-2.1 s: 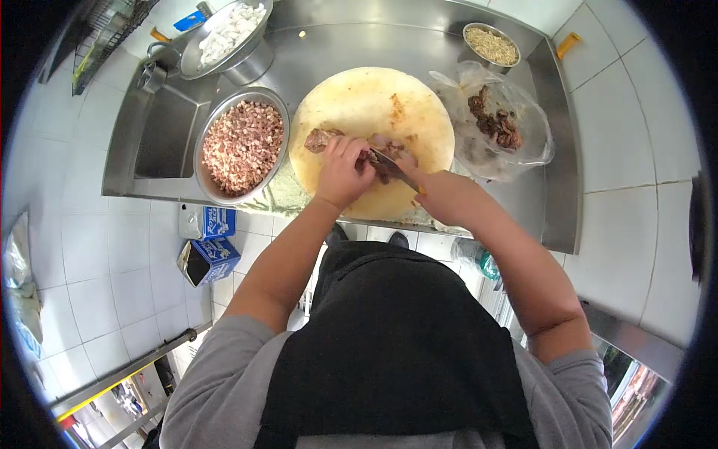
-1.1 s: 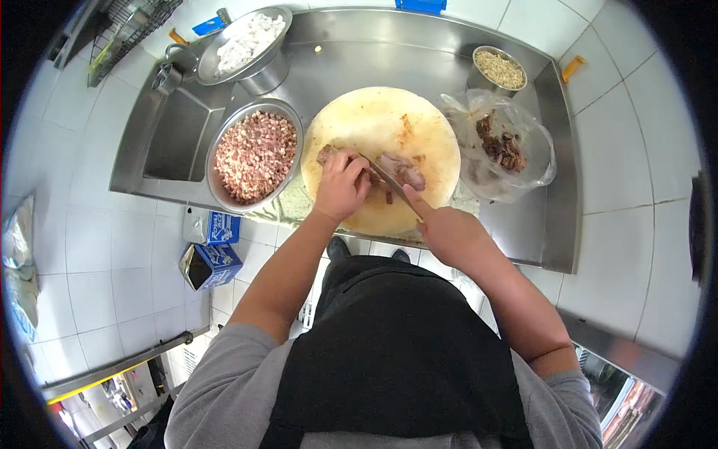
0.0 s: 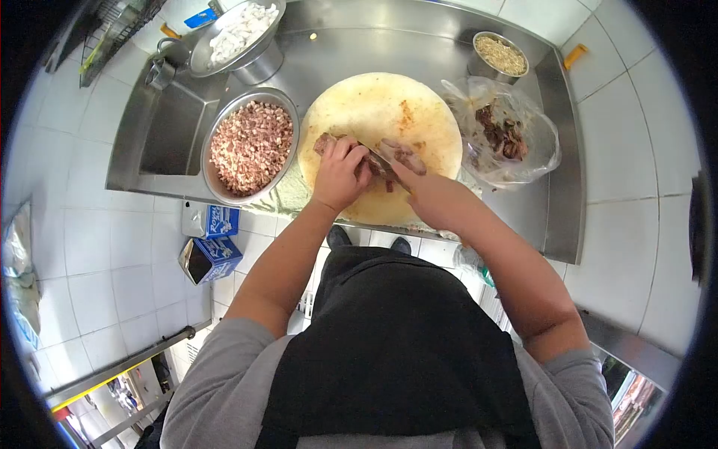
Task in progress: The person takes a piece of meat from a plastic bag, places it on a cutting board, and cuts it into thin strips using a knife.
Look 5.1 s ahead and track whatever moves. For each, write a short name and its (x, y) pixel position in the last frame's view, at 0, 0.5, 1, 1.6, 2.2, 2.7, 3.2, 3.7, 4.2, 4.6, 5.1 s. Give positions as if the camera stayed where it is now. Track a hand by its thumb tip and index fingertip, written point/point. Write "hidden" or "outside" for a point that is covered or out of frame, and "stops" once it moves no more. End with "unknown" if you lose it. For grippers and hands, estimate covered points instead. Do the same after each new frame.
kitchen knife with yellow handle: (390, 173) (404, 188) (404, 191) (446, 194) (437, 167) (434, 167) (428, 188) (426, 187) (413, 177) (409, 176) (405, 175)
long slab of cooked meat: (341, 149) (339, 150) (336, 156) (357, 101) (357, 93) stops
pile of cut meat pieces: (404, 157) (404, 157) (404, 157) (404, 157) (411, 162) (402, 180) (397, 181) (399, 181) (396, 181) (393, 179) (388, 178)
left hand: (364, 165)/(366, 152) (363, 165)/(365, 156) (354, 177)/(357, 160) (357, 108)/(365, 100) (409, 157)/(413, 135) (394, 165)/(394, 150) (401, 177)/(399, 167) (399, 177)/(394, 165) (399, 176)/(395, 162) (397, 174)/(393, 163) (388, 169)/(384, 160)
right hand: (407, 194)/(393, 155) (428, 219)/(409, 182) (432, 232)/(418, 194) (459, 240)/(461, 201) (455, 223)/(454, 186) (454, 224)/(451, 183) (462, 235)/(446, 192) (447, 226)/(435, 185) (437, 219)/(429, 179) (431, 215)/(423, 176) (430, 220)/(422, 175)

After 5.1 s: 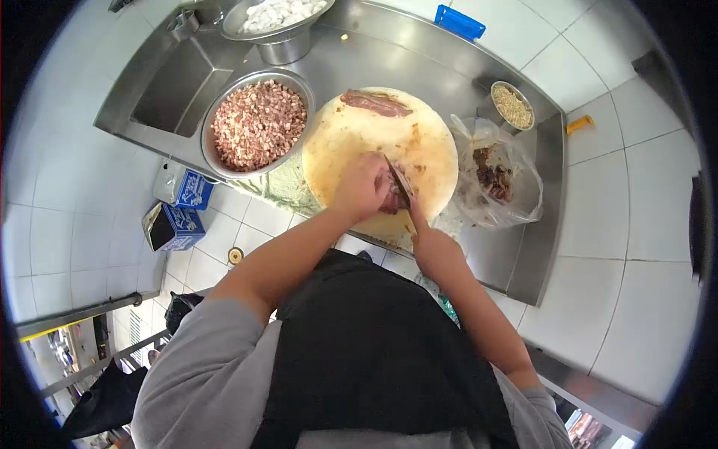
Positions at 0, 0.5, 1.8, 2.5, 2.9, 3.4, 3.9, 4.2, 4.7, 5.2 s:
kitchen knife with yellow handle: (403, 192) (408, 190) (422, 202) (416, 200) (414, 204) (422, 203) (421, 196) (406, 198) (402, 189) (395, 194)
left hand: (389, 182)/(388, 173) (389, 186)/(387, 175) (383, 154)/(387, 149) (393, 182)/(394, 175) (395, 183)/(394, 177) (377, 168)/(377, 163) (381, 162)/(385, 157) (384, 187)/(385, 177) (382, 182)/(381, 173) (381, 181)/(380, 175)
right hand: (416, 239)/(419, 196) (422, 234)/(424, 191) (430, 251)/(436, 209) (430, 241)/(430, 203) (429, 242)/(425, 206) (436, 247)/(437, 207) (435, 240)/(438, 201) (427, 244)/(423, 205) (423, 234)/(414, 194) (414, 239)/(407, 198)

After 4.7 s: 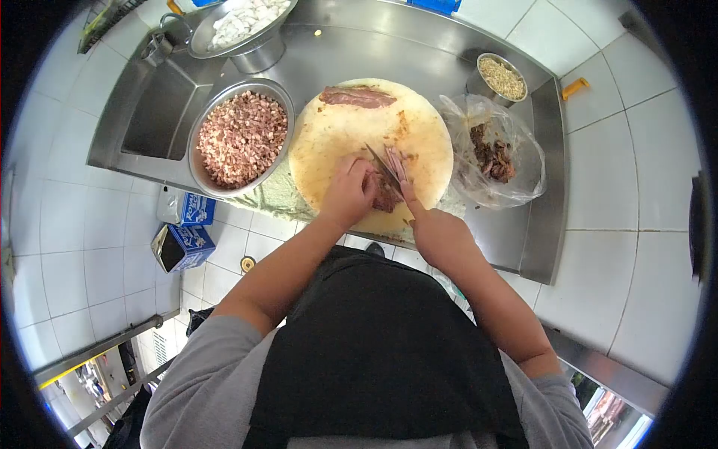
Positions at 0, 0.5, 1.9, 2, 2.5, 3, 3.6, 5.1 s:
kitchen knife with yellow handle: (394, 183) (389, 189) (393, 203) (393, 204) (382, 191) (379, 193) (382, 190) (399, 199)
left hand: (373, 178)/(371, 169) (372, 177)/(370, 172) (369, 181)/(365, 178) (366, 180)/(363, 177) (361, 192)/(359, 186) (366, 189)/(363, 178) (364, 188)/(361, 178) (357, 182)/(355, 176)
right hand: (421, 227)/(408, 186) (414, 232)/(402, 191) (427, 250)/(409, 205) (418, 246)/(404, 202) (401, 232)/(396, 189) (409, 238)/(396, 196) (411, 235)/(397, 195) (427, 240)/(417, 197)

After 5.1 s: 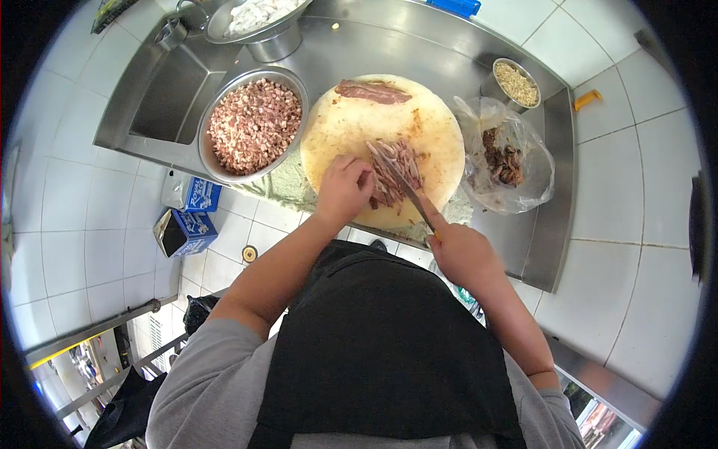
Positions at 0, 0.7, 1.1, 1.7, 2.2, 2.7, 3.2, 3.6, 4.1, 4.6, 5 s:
kitchen knife with yellow handle: (411, 195) (388, 190) (391, 198) (392, 205) (383, 200) (374, 193) (392, 195) (412, 173) (438, 179) (437, 187) (422, 191)
left hand: (368, 177)/(367, 169) (372, 180)/(369, 173) (369, 184)/(368, 174) (366, 185)/(364, 177) (364, 188)/(361, 180) (359, 188)/(358, 180) (360, 199)/(359, 178) (367, 210)/(382, 151) (387, 206)/(410, 170) (404, 201)/(401, 167) (397, 184)/(388, 144)
right hand: (436, 239)/(428, 195) (416, 233)/(403, 194) (423, 241)/(405, 199) (420, 242)/(403, 202) (404, 241)/(395, 200) (401, 231)/(389, 193) (410, 233)/(405, 188) (436, 203)/(433, 185) (453, 221)/(453, 191) (433, 245)/(447, 206) (417, 247)/(436, 208)

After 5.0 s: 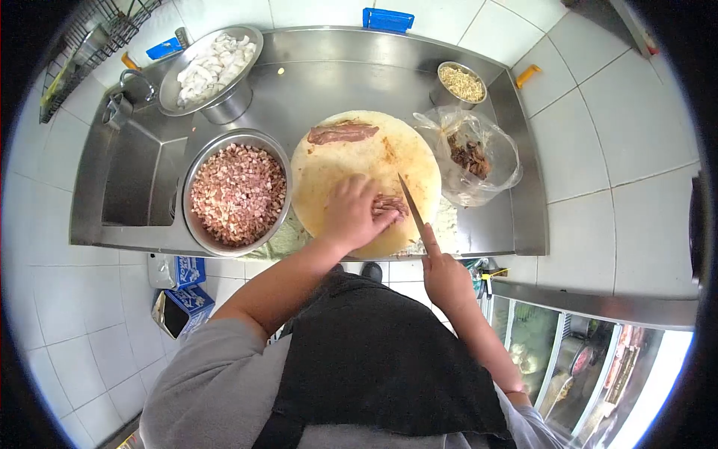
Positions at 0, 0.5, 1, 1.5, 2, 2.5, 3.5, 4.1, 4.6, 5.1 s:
kitchen knife with yellow handle: (415, 213) (417, 222) (414, 226) (411, 231) (404, 215) (402, 216) (394, 219) (399, 233) (389, 223) (382, 214)
left hand: (392, 213)/(373, 180) (403, 219)/(394, 187) (401, 212)/(396, 204) (396, 206)/(394, 202) (397, 208)/(394, 203) (393, 205)/(390, 202) (386, 205)/(384, 202) (380, 204)/(378, 200) stops
right hand: (426, 262)/(432, 224) (422, 268)/(433, 230) (421, 274)/(429, 237) (418, 273)/(423, 232) (414, 267)/(416, 224) (412, 264)/(413, 218) (402, 269)/(402, 227) (409, 282)/(408, 237) (399, 273)/(397, 234) (394, 261)/(394, 220)

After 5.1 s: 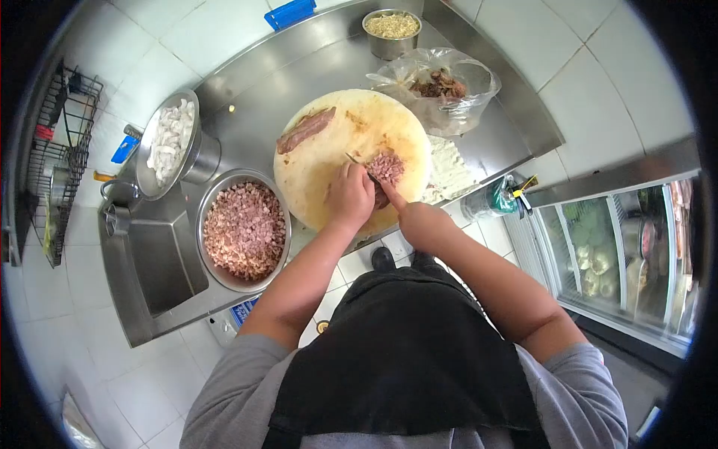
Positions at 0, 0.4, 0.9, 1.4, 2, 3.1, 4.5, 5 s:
kitchen knife with yellow handle: (377, 182) (386, 188) (401, 187) (396, 187) (389, 187) (372, 186) (366, 186) (367, 192)
left hand: (366, 175)/(362, 174) (378, 197)/(356, 166) (320, 191)/(316, 190) (333, 213)/(331, 204) (366, 194)/(354, 177) (361, 182)/(357, 180) (358, 188)/(353, 184) (353, 191)/(348, 188)
right hand: (411, 221)/(391, 182) (409, 221)/(398, 185) (422, 224)/(416, 185) unknown

